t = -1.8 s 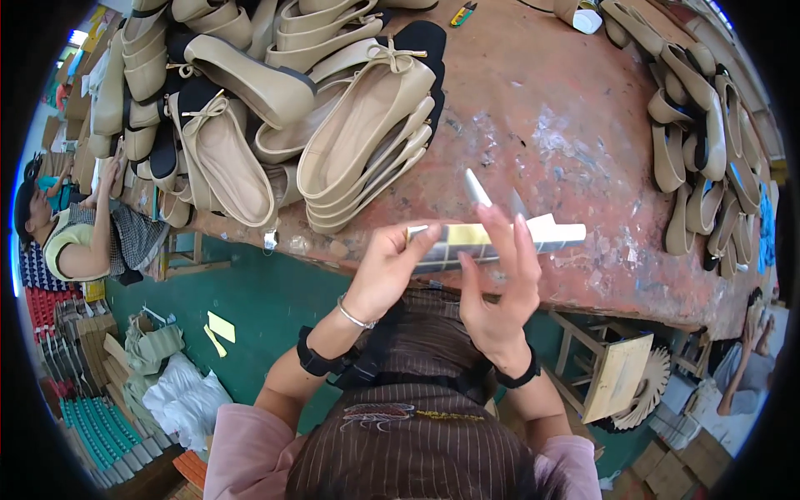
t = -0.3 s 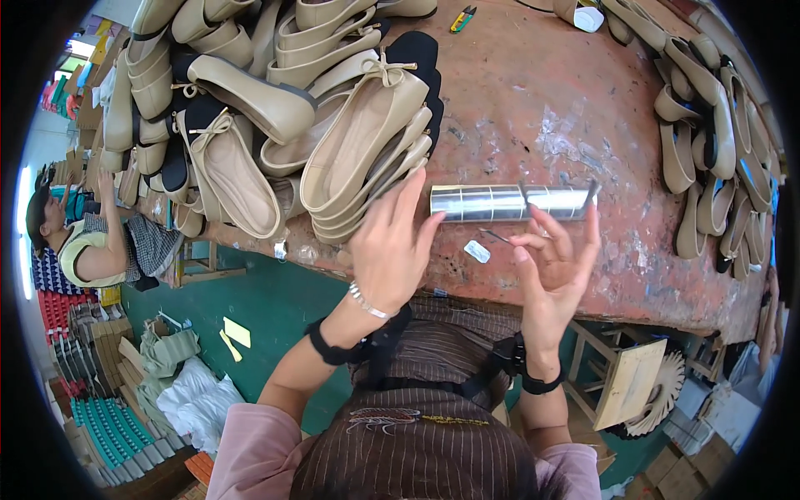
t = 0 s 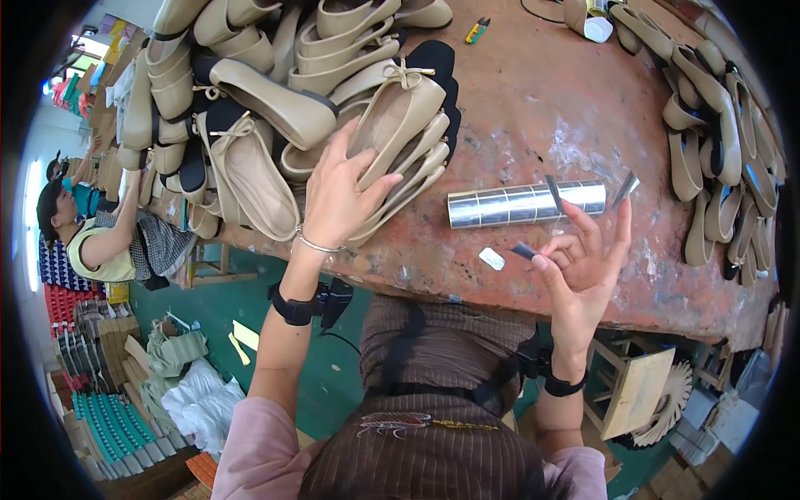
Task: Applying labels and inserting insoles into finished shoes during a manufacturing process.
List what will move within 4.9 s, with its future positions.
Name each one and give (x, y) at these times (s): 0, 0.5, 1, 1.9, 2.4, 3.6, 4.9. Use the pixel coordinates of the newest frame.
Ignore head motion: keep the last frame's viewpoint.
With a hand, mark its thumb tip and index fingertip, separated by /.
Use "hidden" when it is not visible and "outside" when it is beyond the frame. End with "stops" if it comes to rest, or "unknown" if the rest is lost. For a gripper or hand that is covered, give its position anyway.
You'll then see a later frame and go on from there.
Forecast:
beige ballet flat: (394, 125) (383, 163) (415, 245) outside stops
beige ballet flat: (415, 156) (415, 156) (415, 156) (415, 156) (374, 130) (161, 33) hidden
beige ballet flat: (421, 172) (421, 172) (421, 172) (421, 172) (421, 172) (421, 172) (390, 200)
small silver label: (524, 251) (414, 282) (417, 270) hidden hidden hidden hidden
small silver label: (554, 192) (391, 118) (501, 174) (568, 219) (513, 240) hidden hidden
small silver label: (625, 189) (617, 43) (630, 129) (630, 180) (586, 149) (595, 142) (418, 223)
left hand: (392, 177)/(376, 148) (325, 215)/(361, 183) (367, 296)/(393, 265) (199, 71)/(173, 53) (345, 144)/(362, 138) (138, 7)/(146, 16) (367, 210)/(396, 178)
right hand: (542, 253)/(624, 196) (450, 263)/(602, 37) (406, 290)/(571, 84) (574, 235)/(630, 188) (513, 236)/(586, 152) (578, 184)/(606, 152) (434, 232)/(451, 209)

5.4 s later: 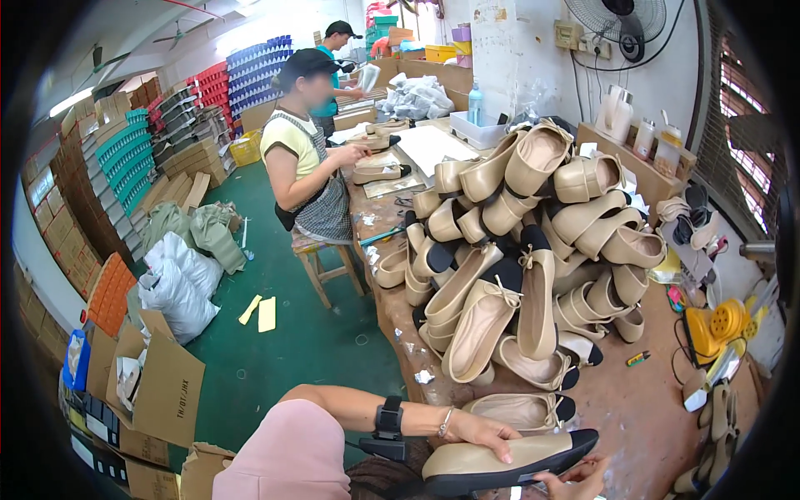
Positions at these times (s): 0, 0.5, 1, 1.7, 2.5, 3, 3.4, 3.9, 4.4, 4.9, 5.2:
silver label sheet with yellow backing: (564, 484) (551, 491) (553, 490) (536, 487) (529, 486) (545, 487) (541, 485) (517, 497) outside outside outside
beige ballet flat: (510, 459) (592, 101) hidden hidden hidden hidden hidden hidden hidden hidden hidden
left hand: (511, 460)/(522, 460) (602, 141)/(579, 125) (592, 193)/(596, 172) (505, 481)/(533, 470) (486, 487)/(522, 476) (495, 466)/(520, 465) (500, 478)/(522, 480) (491, 489)/(502, 485) (499, 497)/(505, 494) (496, 497)/(500, 494) (486, 489)/(484, 484)
right hand: (543, 470)/(585, 460) (545, 494)/(563, 480) (536, 493)/(556, 487) outside/(557, 499) outside/(534, 497) outside outside outside outside outside outside

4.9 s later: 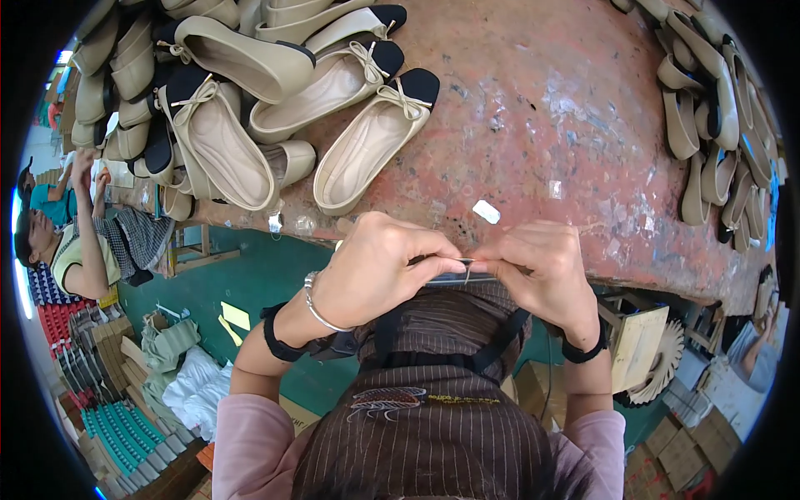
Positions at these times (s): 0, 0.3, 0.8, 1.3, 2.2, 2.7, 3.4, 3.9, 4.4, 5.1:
silver label sheet with yellow backing: (460, 272) (461, 277) (454, 278) (451, 281) (434, 282) (458, 226) (495, 201) (495, 201) (487, 204) (504, 200)
beige ballet flat: (374, 141) (374, 141) (374, 141) (374, 141) (374, 141) (374, 141) (379, 172) (408, 252) (108, 221) (135, 167)
small silver label: hidden hidden hidden hidden (492, 235) (554, 226) (487, 238) (461, 240) hidden hidden
left hand: (450, 263)/(450, 253) (426, 266)/(420, 261) (430, 265)/(427, 262) (345, 260)/(344, 257) (457, 233)/(454, 240) (480, 189)/(473, 188) (346, 204)/(366, 181) (397, 292)/(406, 279) (131, 239)/(136, 233) (151, 187)/(156, 190)
right hand: (484, 259)/(488, 255) (511, 258)/(523, 255) (519, 262)/(534, 260) (564, 251)/(577, 253) (511, 251)/(505, 219) (548, 253)/(565, 226) (487, 240)/(501, 221) (468, 253)/(489, 223) (529, 178)/(534, 152) (525, 223)/(521, 179)

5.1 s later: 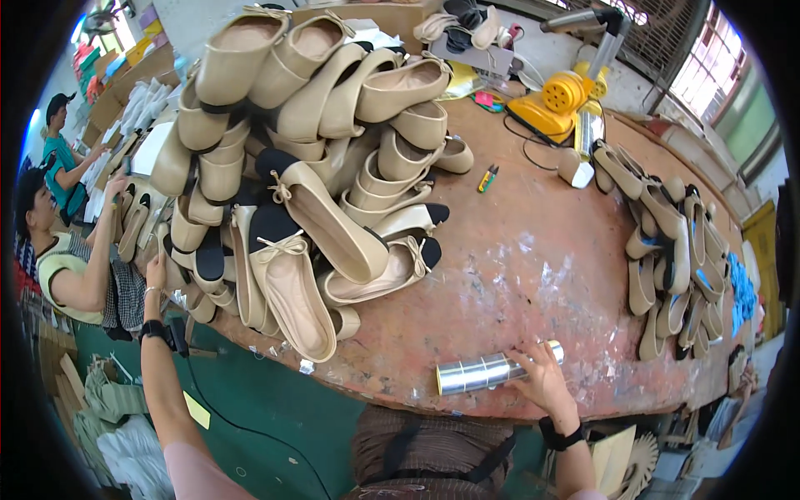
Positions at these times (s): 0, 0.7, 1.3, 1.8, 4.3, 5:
silver label sheet with yellow backing: (498, 369) (478, 234) stops
left hand: (162, 261)/(163, 266) (238, 341)/(213, 331) (421, 389)/(427, 363) (414, 384)/(420, 357) (448, 423)/(465, 391) (595, 202)/(581, 218)
right hand: (512, 384)/(512, 353) (489, 273)/(507, 237) (487, 422)/(522, 382) (492, 412)/(526, 377) (645, 403)/(643, 396) (698, 358)/(694, 355)

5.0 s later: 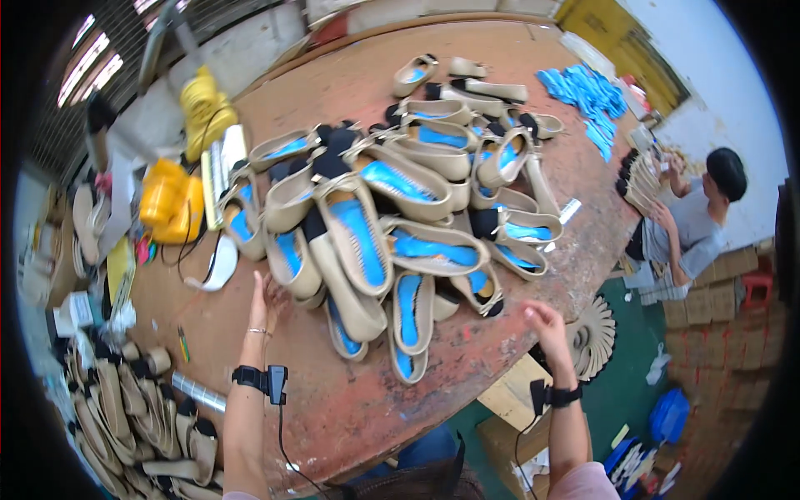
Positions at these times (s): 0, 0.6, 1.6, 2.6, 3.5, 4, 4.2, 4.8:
beige flat with blue lining: (535, 125) (535, 125) (535, 125) (535, 125) (535, 125) (535, 125) (535, 125) (508, 94)
beige flat with blue lining: hidden hidden hidden hidden hidden (460, 86) (460, 86) (442, 102)
bunch of beige flats with blue lining: hidden hidden hidden (495, 99) (480, 96) (433, 116) (457, 101) hidden
bunch of beige flats with blue lining: hidden hidden hidden (441, 110) (382, 100) (276, 174) (290, 155) hidden
left hand: (258, 274)/(277, 271) (352, 94)/(348, 79) (385, 168)/(408, 166) (345, 125)/(349, 116) (367, 120)/(367, 106) (235, 235)/(234, 215) (246, 182)/(255, 167) (397, 109)/(398, 100)
right hand: (529, 312)/(525, 304) (549, 156)/(553, 156) (488, 225)/(483, 192) (514, 155)/(518, 133) (456, 121)/(470, 115) (406, 169)/(407, 161) (451, 162)/(444, 146) (481, 103)/(480, 90)

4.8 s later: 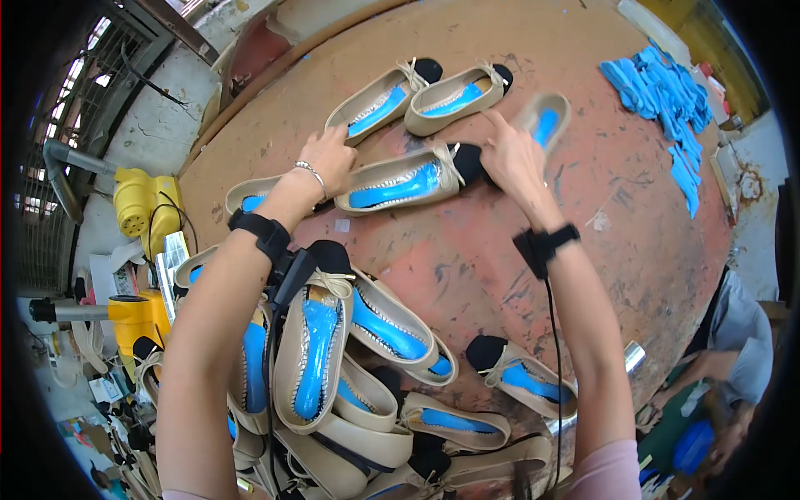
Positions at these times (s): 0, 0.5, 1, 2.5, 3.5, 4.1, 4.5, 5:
beige flat with blue lining: (381, 100) (246, 201) hidden hidden hidden hidden hidden hidden
beige flat with blue lining: (458, 99) (425, 166) hidden hidden hidden hidden hidden hidden
beige flat with blue lining: (540, 131) (484, 163) (312, 492) hidden hidden hidden hidden hidden
beige flat with blue lining: (406, 179) (259, 282) (153, 423) hidden hidden hidden hidden hidden
left hand: (347, 179)/(351, 158) (195, 231)/(185, 215) (152, 448)/(144, 449) outside outside outside unknown
right hand: (492, 147)/(490, 120) (440, 198)/(442, 177) outside/(390, 493) outside outside outside outside outside

